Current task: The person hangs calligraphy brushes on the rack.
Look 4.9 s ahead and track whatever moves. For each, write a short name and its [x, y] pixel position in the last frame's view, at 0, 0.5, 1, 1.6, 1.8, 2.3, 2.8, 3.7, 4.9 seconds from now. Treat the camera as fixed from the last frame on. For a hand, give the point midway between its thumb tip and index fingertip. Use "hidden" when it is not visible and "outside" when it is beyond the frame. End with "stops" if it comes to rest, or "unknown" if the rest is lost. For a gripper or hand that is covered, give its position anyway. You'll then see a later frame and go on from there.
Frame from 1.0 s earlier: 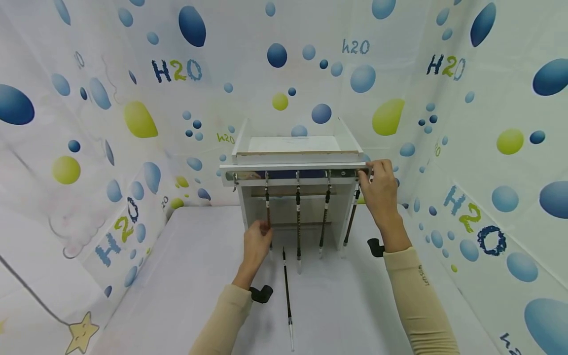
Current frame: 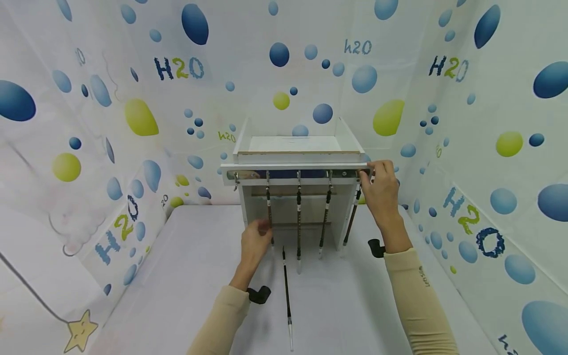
dark-handled calligraphy brush: [288, 295] [288, 295] [288, 295] [288, 295] [288, 295] [288, 295] [287, 295] [285, 291] [279, 270]
left hand: [263, 226] [256, 228] [265, 253] [275, 275] [278, 281] [281, 284] [281, 286] [279, 286] [274, 266]

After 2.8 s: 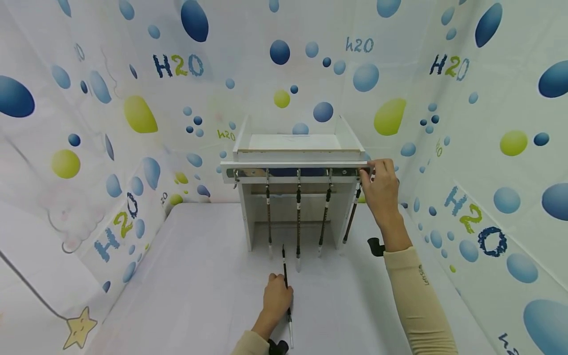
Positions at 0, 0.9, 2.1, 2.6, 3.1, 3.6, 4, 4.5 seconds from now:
dark-handled calligraphy brush: [287, 293] [284, 290] [279, 268] [274, 259] [259, 251] [243, 244] stops
left hand: [281, 284] [278, 284] [273, 264] [270, 259] [255, 250] [240, 244] [238, 242] [235, 241]

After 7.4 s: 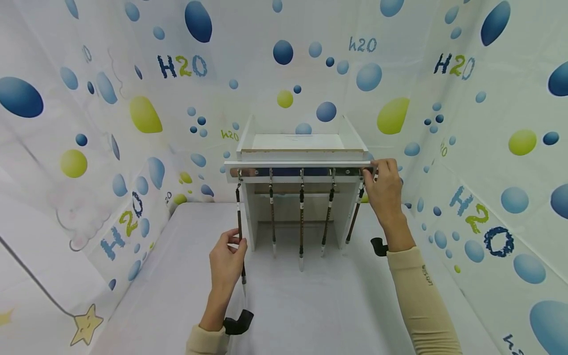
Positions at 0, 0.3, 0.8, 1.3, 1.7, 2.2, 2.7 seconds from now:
dark-handled calligraphy brush: [240, 240] [242, 241] [242, 233] [243, 224] [245, 221] stops
left hand: [235, 235] [236, 239] [237, 237] [238, 229] [241, 226] [240, 225] [239, 221]

